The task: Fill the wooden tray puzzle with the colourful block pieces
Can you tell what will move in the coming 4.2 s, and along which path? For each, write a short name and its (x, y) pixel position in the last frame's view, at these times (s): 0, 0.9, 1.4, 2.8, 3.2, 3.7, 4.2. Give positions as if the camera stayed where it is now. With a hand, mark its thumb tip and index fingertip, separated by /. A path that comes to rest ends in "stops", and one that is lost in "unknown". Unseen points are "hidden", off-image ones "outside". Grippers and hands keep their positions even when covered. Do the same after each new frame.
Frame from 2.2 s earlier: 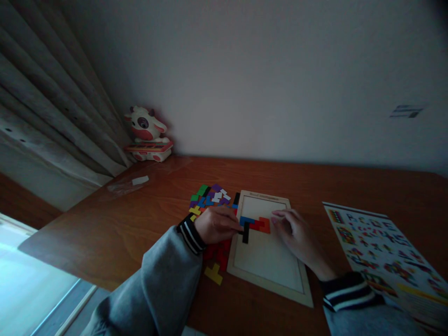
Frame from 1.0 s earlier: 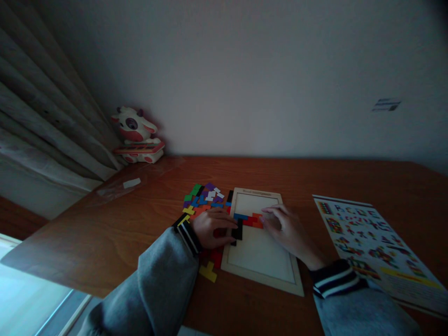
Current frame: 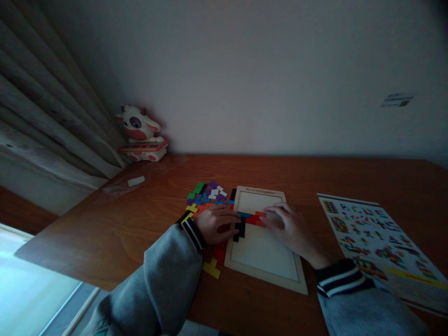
black L-shaped block: (242, 230) (242, 229) (242, 229) (242, 229) (242, 229) (242, 230) (241, 243)
black L-shaped block: hidden (236, 234) (236, 234) (236, 234) (236, 234) (236, 240) (236, 249)
blue L-shaped block: (244, 215) (244, 215) (244, 215) (244, 215) (244, 215) (244, 215) (244, 224)
red T-shaped block: (253, 219) (253, 219) (253, 219) (253, 219) (253, 219) (252, 219) (252, 231)
orange U-shaped block: (261, 217) (261, 217) (261, 217) (261, 217) (261, 217) (262, 221) (263, 232)
yellow T-shaped block: hidden hidden hidden (248, 241) (245, 240) (247, 260) (247, 260)
left hand: (238, 232)/(242, 223) (196, 207)/(194, 205) (196, 205)/(196, 198) (240, 220)/(244, 218) (240, 226)/(246, 223) (241, 233)/(245, 227) (239, 237)/(246, 236)
right hand: (264, 218)/(264, 212) (266, 216)/(264, 211) (266, 216)/(264, 212) (251, 242)/(249, 235) (250, 241)/(248, 234) (255, 232)/(252, 214) (255, 237)/(250, 228)

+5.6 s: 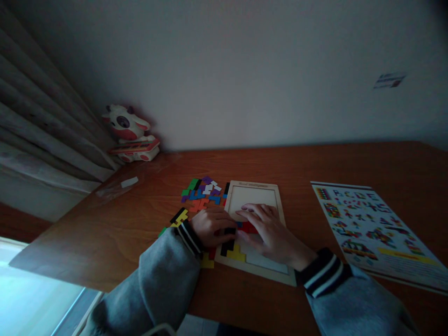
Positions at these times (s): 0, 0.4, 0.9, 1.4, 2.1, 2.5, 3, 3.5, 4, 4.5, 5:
wooden puzzle tray: (255, 229) (255, 229) (255, 229) (255, 229) (255, 229) (255, 229) (255, 229) (255, 229) (255, 229) (260, 225) (264, 221)
orange U-shaped block: (254, 229) (257, 228) (254, 226) (254, 226) (262, 224) stops
black straight block: (227, 189) (227, 189) (227, 189) (227, 189) (227, 189) (227, 189) (227, 189) (227, 189) (227, 189) (220, 189) (215, 194)
left hand: (237, 237)/(240, 228) (236, 236)/(239, 231) (237, 236)/(239, 232) (237, 232)/(238, 226) (226, 212)/(224, 200) (226, 206)/(221, 191) (221, 199)/(217, 187) (218, 207)/(220, 198) (226, 216)/(231, 207) (227, 208)/(228, 201) (229, 214)/(228, 205)
right hand: (241, 234)/(236, 214) (245, 233)/(243, 223) (242, 232)/(240, 222) (248, 231)/(249, 209) (258, 213)/(256, 202) (258, 214)/(255, 204) (258, 215)/(255, 206) (258, 215)/(255, 207) (260, 214)/(256, 205) stops

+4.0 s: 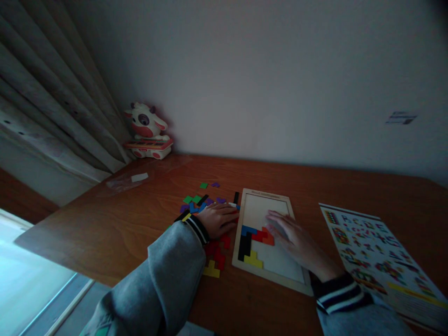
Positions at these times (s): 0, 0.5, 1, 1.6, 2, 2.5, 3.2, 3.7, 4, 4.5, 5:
black straight block: (236, 198) (231, 197) (228, 201) (229, 211) stops
left hand: (234, 224)/(239, 217) (235, 217)/(235, 210) (236, 223)/(235, 214) (235, 220)/(239, 216) (234, 218)/(239, 216) (252, 248)/(255, 238) (253, 252)/(259, 239) (253, 254)/(259, 243) (252, 255)/(258, 244) (223, 234)/(228, 217) (193, 276)/(190, 225)
right hand: (269, 228)/(264, 219) (271, 226)/(267, 219) (271, 227)/(267, 220) (271, 225)/(266, 219) (269, 230)/(266, 219) (267, 232)/(266, 219) (266, 232)/(265, 219) (271, 227)/(264, 218) (270, 227)/(264, 219) (270, 227)/(264, 220) (243, 265)/(239, 244)

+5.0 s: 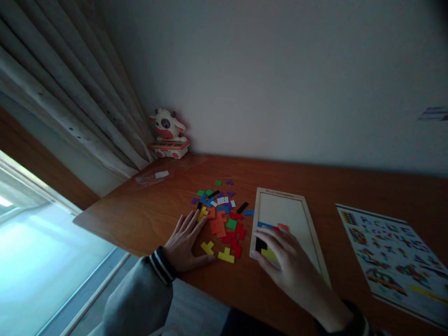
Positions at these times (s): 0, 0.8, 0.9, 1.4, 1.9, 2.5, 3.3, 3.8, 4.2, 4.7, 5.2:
orange U-shaped block: (218, 228) (218, 228) (218, 228) (220, 232) (222, 231) (255, 242) (315, 261) (312, 261) (316, 257) (313, 260) (316, 263)
orange notched block: hidden hidden hidden hidden hidden hidden (283, 261) (281, 270) (281, 271) (282, 275) (282, 275)
left hand: (211, 260)/(208, 217) (217, 238)/(220, 225) (217, 239)/(220, 225) (216, 238)/(219, 226) (212, 233)/(215, 229) (214, 232)/(213, 231) (285, 272)/(286, 269) (283, 282)/(282, 278) (282, 283)/(281, 278) (284, 288)/(283, 282) (285, 290)/(282, 283)
right hand: (257, 252)/(253, 234) (228, 245)/(223, 233) (227, 243)/(223, 228) (226, 240)/(220, 228) (222, 240)/(218, 225) (268, 264)/(260, 257) (318, 266)/(314, 251) (316, 265)/(312, 252) (325, 266)/(315, 250) (314, 266)/(307, 258) (326, 272)/(313, 254)

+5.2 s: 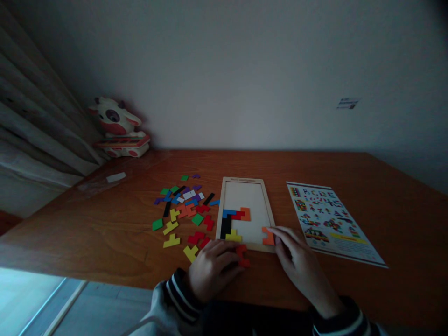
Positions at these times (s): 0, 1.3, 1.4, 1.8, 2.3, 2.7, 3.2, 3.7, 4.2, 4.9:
orange notched block: (242, 255) (256, 225) (257, 224) (260, 227) stops
left hand: (243, 268)/(242, 262) (259, 234)/(259, 232) (260, 235)/(260, 232) (262, 244)/(266, 234) (249, 232)/(252, 224) (247, 232)/(249, 225) (230, 226)/(232, 217) (239, 237)/(240, 222) (239, 240)/(240, 221) (238, 234)/(240, 220)
right hand: (276, 242)/(267, 229) (270, 240)/(264, 229) (270, 240)/(264, 229) (270, 241)/(264, 229) (268, 244)/(261, 230) (268, 245)/(260, 235) (269, 246)/(261, 236) stops

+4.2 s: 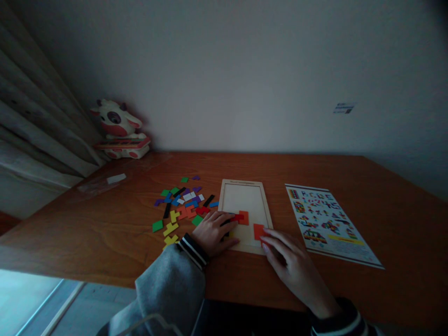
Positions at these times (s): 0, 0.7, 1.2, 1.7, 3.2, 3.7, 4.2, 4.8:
left hand: (238, 241)/(240, 223) (238, 235)/(239, 221) (238, 235)/(238, 221) (237, 236)/(238, 222) (238, 236)/(238, 223) (191, 238)/(191, 220) (178, 261)/(181, 241) (183, 246)/(187, 234)
right hand: (267, 247)/(260, 239) (268, 247)/(260, 240) (244, 239)/(241, 226) (267, 245)/(263, 230) (271, 254)/(263, 244) (273, 261)/(267, 245) (274, 259)/(270, 245) (274, 257)/(270, 244)

